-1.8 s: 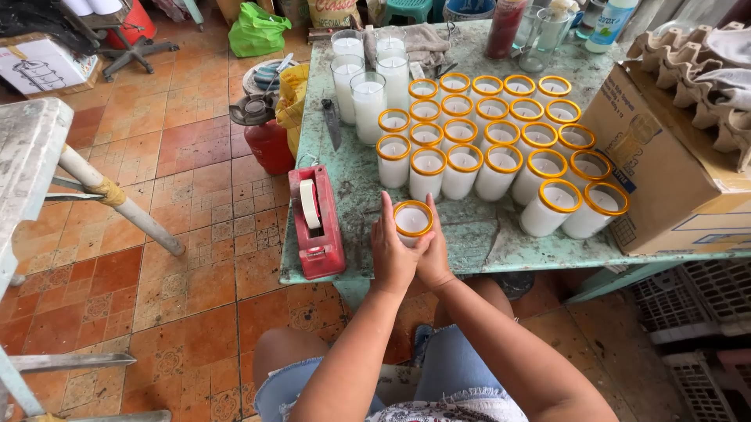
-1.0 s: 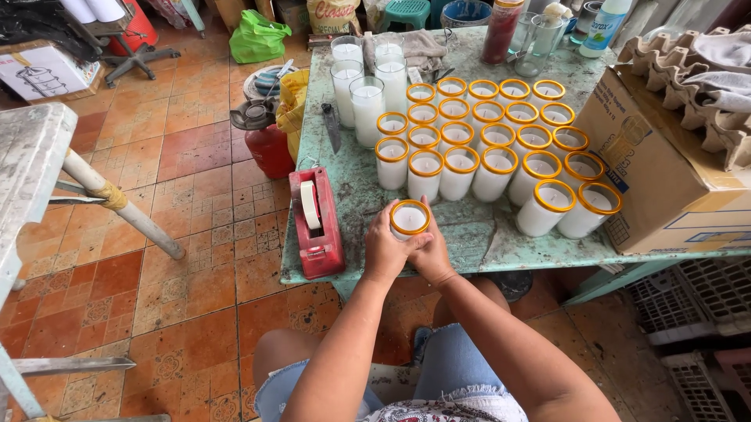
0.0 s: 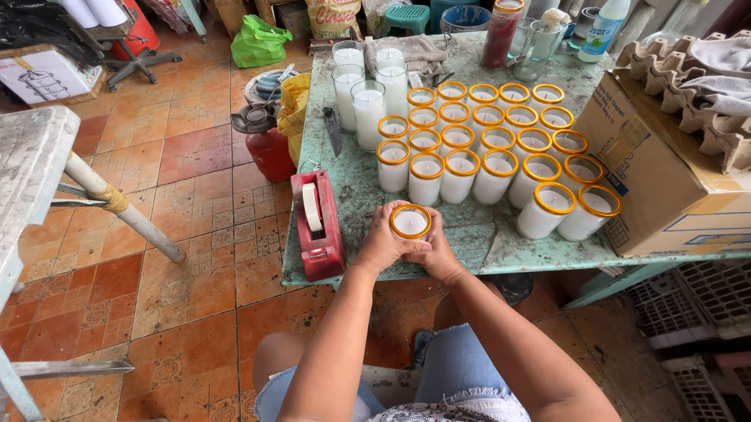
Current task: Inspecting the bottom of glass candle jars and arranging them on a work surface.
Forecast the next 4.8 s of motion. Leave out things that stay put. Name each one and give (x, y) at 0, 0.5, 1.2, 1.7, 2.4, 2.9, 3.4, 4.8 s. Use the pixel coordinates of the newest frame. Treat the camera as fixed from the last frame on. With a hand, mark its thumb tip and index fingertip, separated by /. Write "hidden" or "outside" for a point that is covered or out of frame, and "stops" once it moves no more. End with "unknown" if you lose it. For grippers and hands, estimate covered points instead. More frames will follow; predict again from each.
left hand: (432, 251)/(404, 205) (426, 255)/(411, 205) (418, 247)/(429, 194) (418, 243)/(418, 189) (419, 252)/(404, 202) (415, 248)/(401, 198) stops
right hand: (399, 255)/(420, 210) (395, 256)/(423, 196) (394, 253)/(425, 194) (501, 204)/(522, 170) (519, 167)/(548, 111) (513, 146)/(531, 88) (513, 144)/(534, 86) (516, 147)/(522, 88)

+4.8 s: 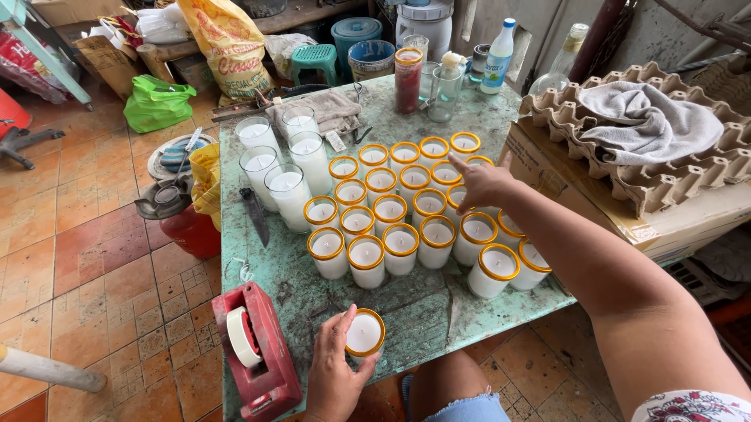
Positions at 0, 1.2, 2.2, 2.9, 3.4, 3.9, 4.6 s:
white candle jar with orange rim: (363, 335) (365, 333) (357, 318) (460, 134) (455, 158) (456, 169) (451, 180)
white candle jar with orange rim: (446, 176) (446, 176) (413, 309) (402, 299) (421, 301) (406, 303) (385, 327)
left hand: (376, 356)/(351, 307) (377, 350)/(353, 306) (362, 344)/(356, 291) (474, 140)/(465, 107) (474, 165)/(455, 139) (465, 159)/(451, 144) (230, 421)/(218, 404)
right hand: (455, 214)/(446, 153) (434, 190)/(433, 131) (429, 333)/(400, 292) (409, 325)/(438, 252) (444, 309)/(439, 250) (410, 335)/(427, 254) (375, 372)/(413, 276)

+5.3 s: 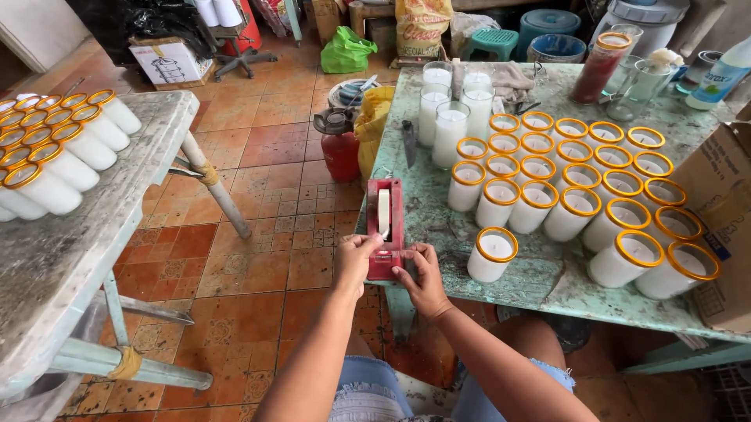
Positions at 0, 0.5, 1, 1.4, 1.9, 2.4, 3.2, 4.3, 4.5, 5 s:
left hand: (382, 237)/(379, 242) (385, 273)/(382, 282) (389, 271)/(388, 280) (397, 274)/(393, 281) (442, 285)/(433, 284) (488, 274)/(475, 270) (491, 268)/(477, 268) (478, 264)/(472, 264) (480, 255)/(472, 257) (468, 242)/(461, 224)
right hand: (393, 268)/(397, 252) (394, 270)/(399, 256) (395, 270)/(399, 255) (417, 300)/(416, 268) (490, 285)/(498, 234) (484, 287)/(481, 246) (499, 273)/(485, 243) (489, 278)/(484, 245) (484, 276)/(484, 247) (484, 279)/(517, 221)

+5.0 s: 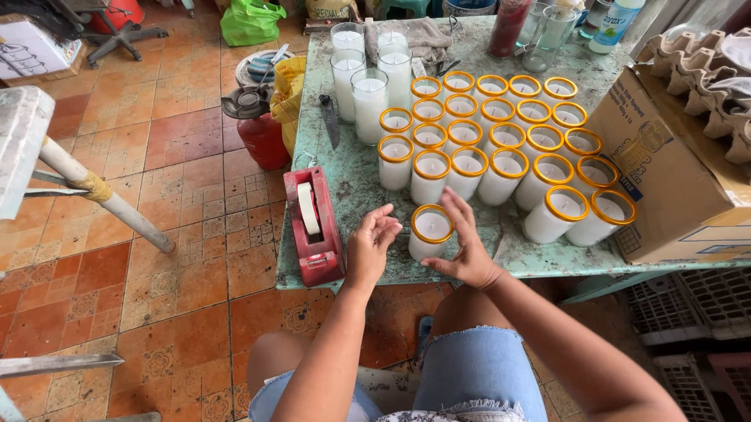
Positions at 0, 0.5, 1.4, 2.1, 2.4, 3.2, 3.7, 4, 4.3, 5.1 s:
white candle jar with orange rim: (429, 232) (430, 229) (434, 232) (434, 233) (433, 231) (430, 227) (421, 228) (414, 230) stops
left hand: (398, 225)/(388, 205) (454, 245)/(406, 198) (432, 254)/(398, 187) (433, 256)/(390, 195) (452, 252)/(406, 197) (460, 248)/(405, 188) (426, 253)/(381, 199) (429, 252)/(379, 206) (417, 264)/(373, 217) (312, 236)/(308, 242)
right hand: (419, 262)/(443, 195) (412, 255)/(452, 203) (417, 270)/(427, 198) (417, 269)/(431, 196) (418, 263)/(436, 194) (413, 263)/(429, 208) (421, 262)/(426, 209) (411, 265)/(418, 218) (410, 264)/(421, 216) (335, 268)/(334, 255)

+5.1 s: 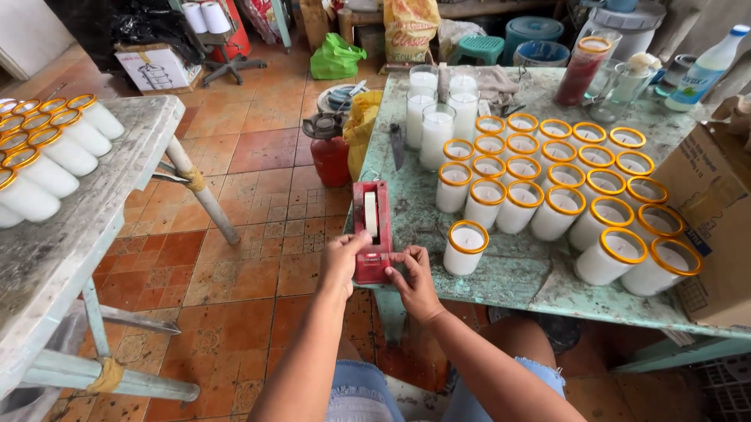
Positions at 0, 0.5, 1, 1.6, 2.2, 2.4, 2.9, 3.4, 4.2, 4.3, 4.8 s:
left hand: (374, 234)/(369, 240) (374, 278)/(374, 287) (380, 273)/(384, 281) (446, 281)/(435, 282) (465, 265)/(447, 264) (464, 263)/(448, 263) (463, 262)/(448, 263) (462, 259)/(446, 257) (451, 254)/(442, 255) (452, 254)/(444, 254) (462, 258)/(443, 248)
right hand: (388, 268)/(389, 257) (387, 269)/(388, 257) (391, 270)/(390, 255) (462, 273)/(455, 234) (457, 282)/(456, 243) (458, 280)/(456, 242) (475, 263)/(455, 242) (470, 262)/(456, 243) (456, 267)/(474, 227) (457, 267)/(491, 215) (467, 274)/(492, 206)

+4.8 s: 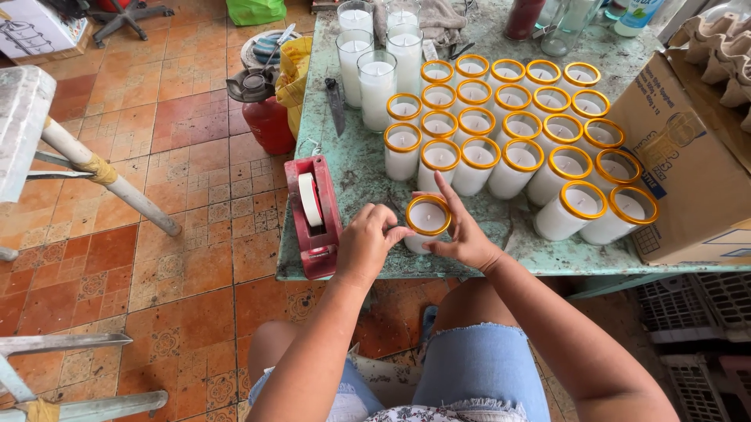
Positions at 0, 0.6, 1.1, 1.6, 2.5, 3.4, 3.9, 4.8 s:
left hand: (413, 234)/(391, 225) (415, 236)/(395, 183) (437, 260)/(411, 186) (443, 243)/(411, 184) (455, 231)/(402, 190) (448, 245)/(395, 184) (433, 251)/(395, 178) (460, 241)/(406, 182)
right hand: (420, 251)/(439, 172) (413, 253)/(436, 181) (413, 261)/(428, 185) (412, 255)/(438, 185) (418, 234)/(444, 195) (408, 253)/(434, 197) (413, 261)/(426, 194) (407, 252)/(429, 200)

